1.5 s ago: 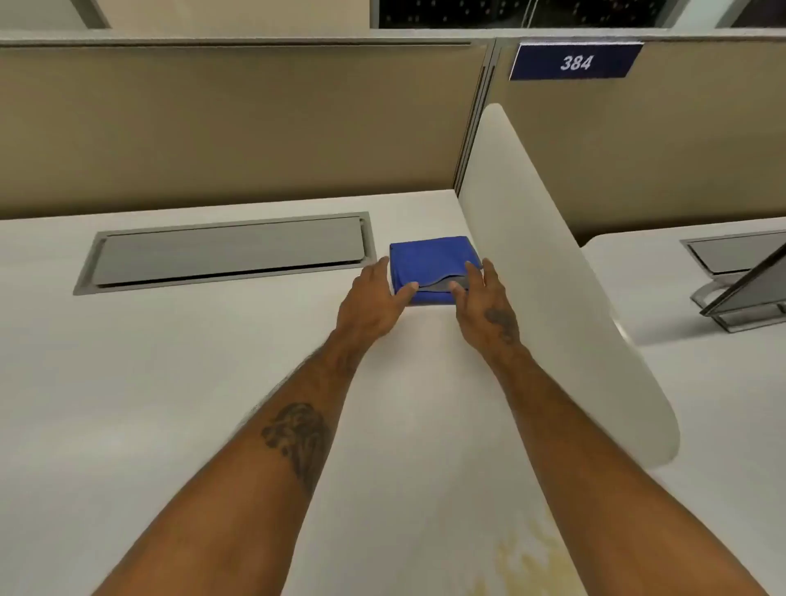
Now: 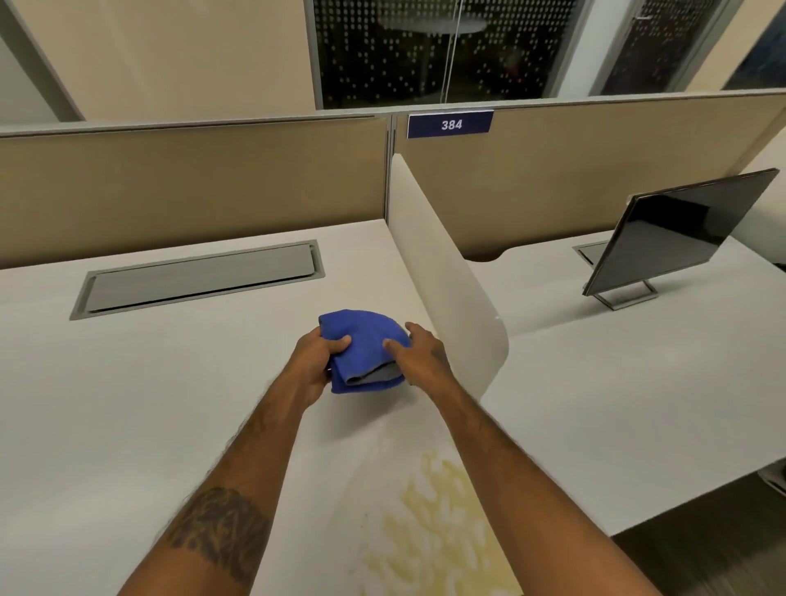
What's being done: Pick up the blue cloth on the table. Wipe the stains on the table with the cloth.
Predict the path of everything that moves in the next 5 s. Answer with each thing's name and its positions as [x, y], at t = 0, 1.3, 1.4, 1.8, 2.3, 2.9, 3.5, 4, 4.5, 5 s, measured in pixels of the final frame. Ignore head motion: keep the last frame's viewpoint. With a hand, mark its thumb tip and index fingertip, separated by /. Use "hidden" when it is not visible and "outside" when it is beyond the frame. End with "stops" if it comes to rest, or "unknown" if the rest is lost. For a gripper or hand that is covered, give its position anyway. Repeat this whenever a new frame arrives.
blue and grey cloth: [365, 351] [481, 442] [474, 441] [466, 449] [465, 446] [448, 473] [436, 455] [418, 471] [388, 508] [374, 580]
left hand: [349, 341]/[351, 325] [313, 499]/[276, 463] [310, 511]/[276, 469] [303, 510]/[277, 471] [304, 508]/[277, 472] [299, 508]/[277, 470] [292, 509]/[276, 470] [285, 508]/[276, 470] [287, 522]/[278, 477] [284, 519]/[279, 475]
right hand: [389, 339]/[406, 325] [444, 440]/[453, 419] [432, 442]/[437, 437] [425, 448]/[438, 414] [434, 439]/[438, 411] [418, 484]/[405, 443] [406, 461]/[402, 423] [385, 483]/[384, 437] [354, 528]/[349, 474] outside/[323, 559]

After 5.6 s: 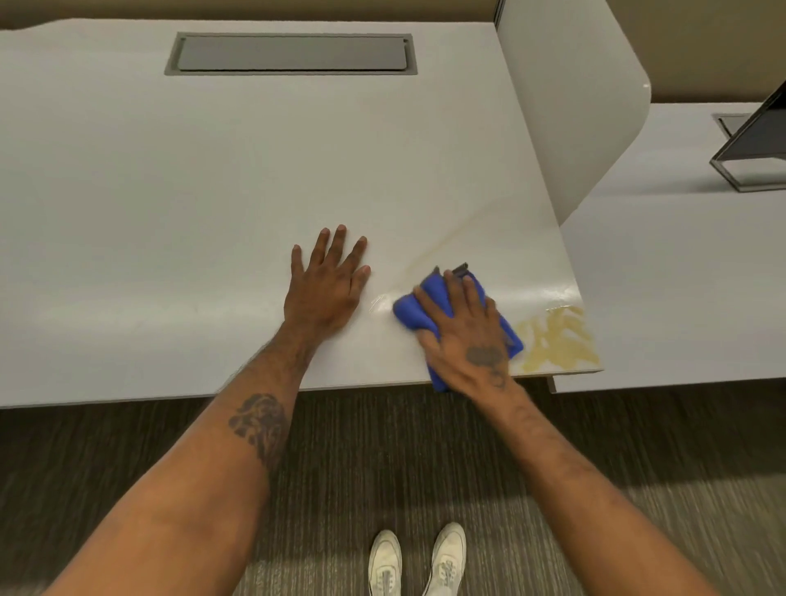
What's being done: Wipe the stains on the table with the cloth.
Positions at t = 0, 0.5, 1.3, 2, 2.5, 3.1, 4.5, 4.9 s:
blue and grey cloth: [457, 327] [447, 336] [503, 252] [481, 301] [524, 290] [538, 251] [578, 331] [533, 273]
left hand: [363, 269]/[359, 236] [362, 267]/[359, 238] [360, 267]/[357, 239] [354, 263]/[349, 235] [395, 274]/[386, 243] [455, 280]/[447, 246] [445, 273]/[445, 247] [447, 272]/[444, 247]
right hand: [426, 329]/[426, 286] [411, 335]/[420, 292] [478, 247]/[474, 216] [459, 299]/[446, 263] [499, 285]/[491, 250] [516, 249]/[511, 218] [550, 309]/[556, 273] [499, 259]/[518, 222]

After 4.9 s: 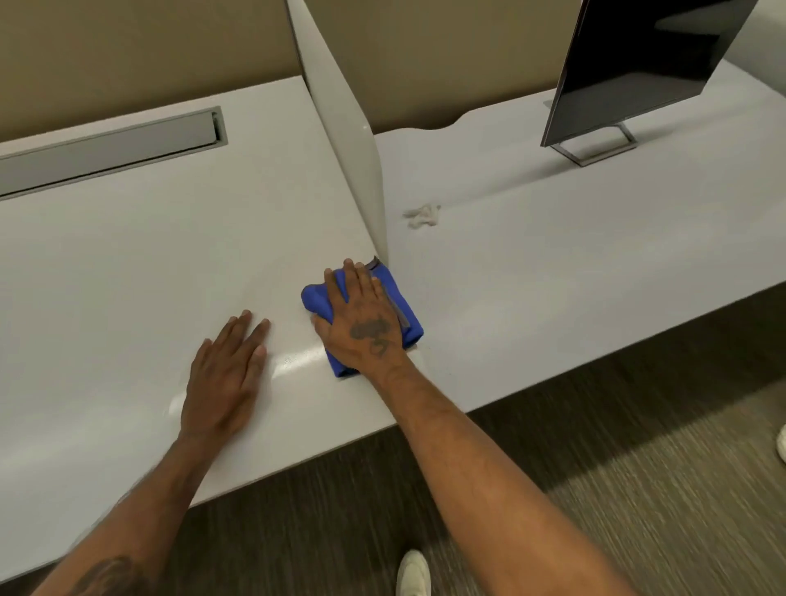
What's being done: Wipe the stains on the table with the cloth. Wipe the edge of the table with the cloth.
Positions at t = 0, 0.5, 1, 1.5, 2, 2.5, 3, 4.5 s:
blue and grey cloth: [362, 318] [401, 388] [445, 327] [431, 314] [405, 323] [391, 307] [387, 305] [394, 330]
left hand: [257, 350]/[260, 320] [290, 333]/[278, 304] [372, 300]/[353, 269] stops
right hand: [318, 317]/[333, 272] [361, 395]/[356, 351] [450, 292]/[435, 292] [439, 285]/[417, 291] [403, 299]/[386, 305] [388, 284]/[376, 287] [387, 281]/[384, 263] [388, 308]/[390, 288]

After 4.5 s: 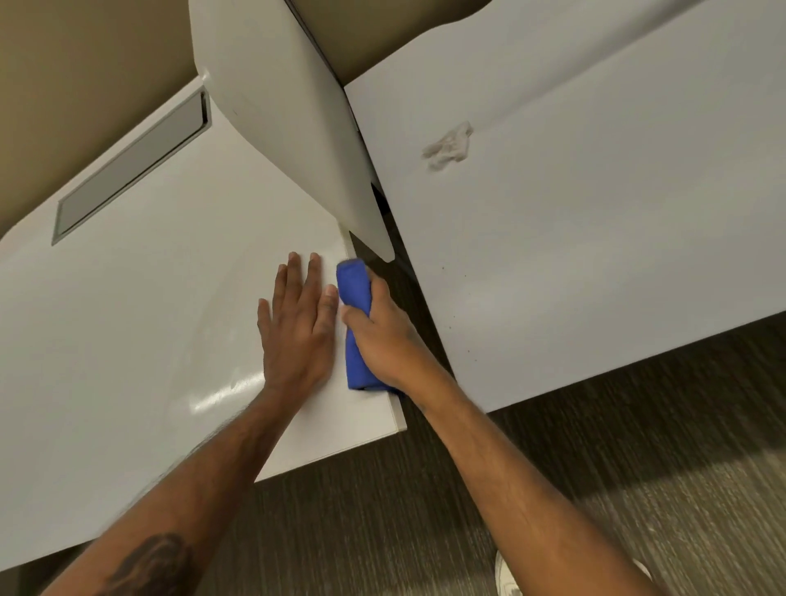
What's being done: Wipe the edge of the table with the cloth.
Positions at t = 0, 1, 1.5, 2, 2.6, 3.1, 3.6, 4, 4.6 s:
blue and grey cloth: [360, 326] [416, 545] [381, 558] [353, 457] [324, 475] [307, 484] [268, 489] [185, 522] [381, 437]
left hand: [327, 291]/[310, 253] [301, 324]/[313, 282] [283, 410]/[298, 345] [284, 412]/[317, 368] [281, 414]/[315, 366] [281, 413]/[317, 365] [284, 410]/[316, 364] stops
right hand: [341, 302]/[358, 269] [438, 547]/[436, 508] [397, 550]/[393, 519] [356, 459]/[384, 432] [330, 461]/[318, 452] [326, 470]/[297, 475] [243, 494]/[287, 450] [163, 518]/[232, 503] [351, 427]/[412, 415]

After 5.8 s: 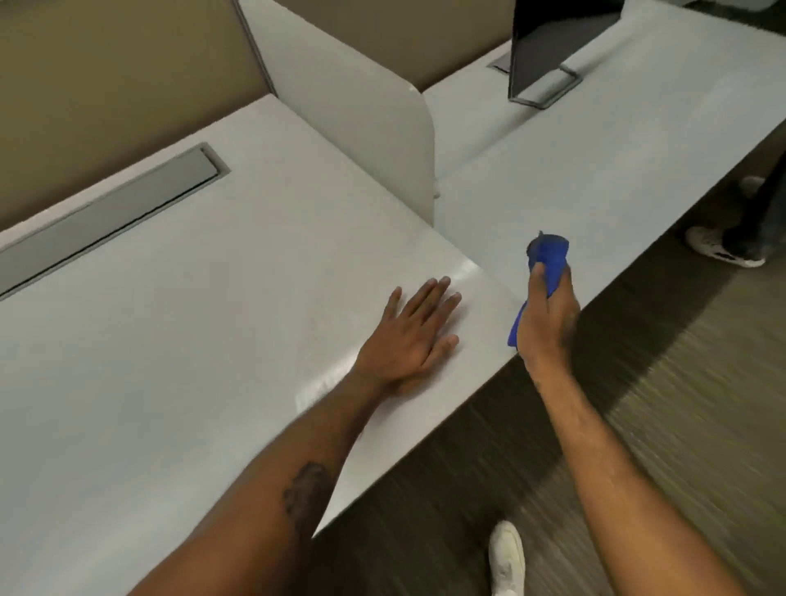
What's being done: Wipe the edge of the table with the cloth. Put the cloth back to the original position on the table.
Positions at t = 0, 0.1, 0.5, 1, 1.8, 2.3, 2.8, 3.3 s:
blue and grey cloth: [540, 281] [512, 275] [338, 446] outside [333, 426] [353, 290] [301, 199] [275, 151]
left hand: [453, 335]/[455, 292] [442, 322]/[441, 283] [167, 493]/[136, 478] [193, 595]/[318, 566] [281, 441]/[305, 410] [346, 315]/[307, 275] [291, 214]/[254, 194] [262, 160]/[234, 144]
right hand: [539, 267]/[529, 269] [483, 261]/[486, 237] [317, 501]/[301, 461] outside [347, 391]/[346, 365] [382, 256]/[360, 233] [330, 181]/[320, 160] [299, 132]/[297, 116]

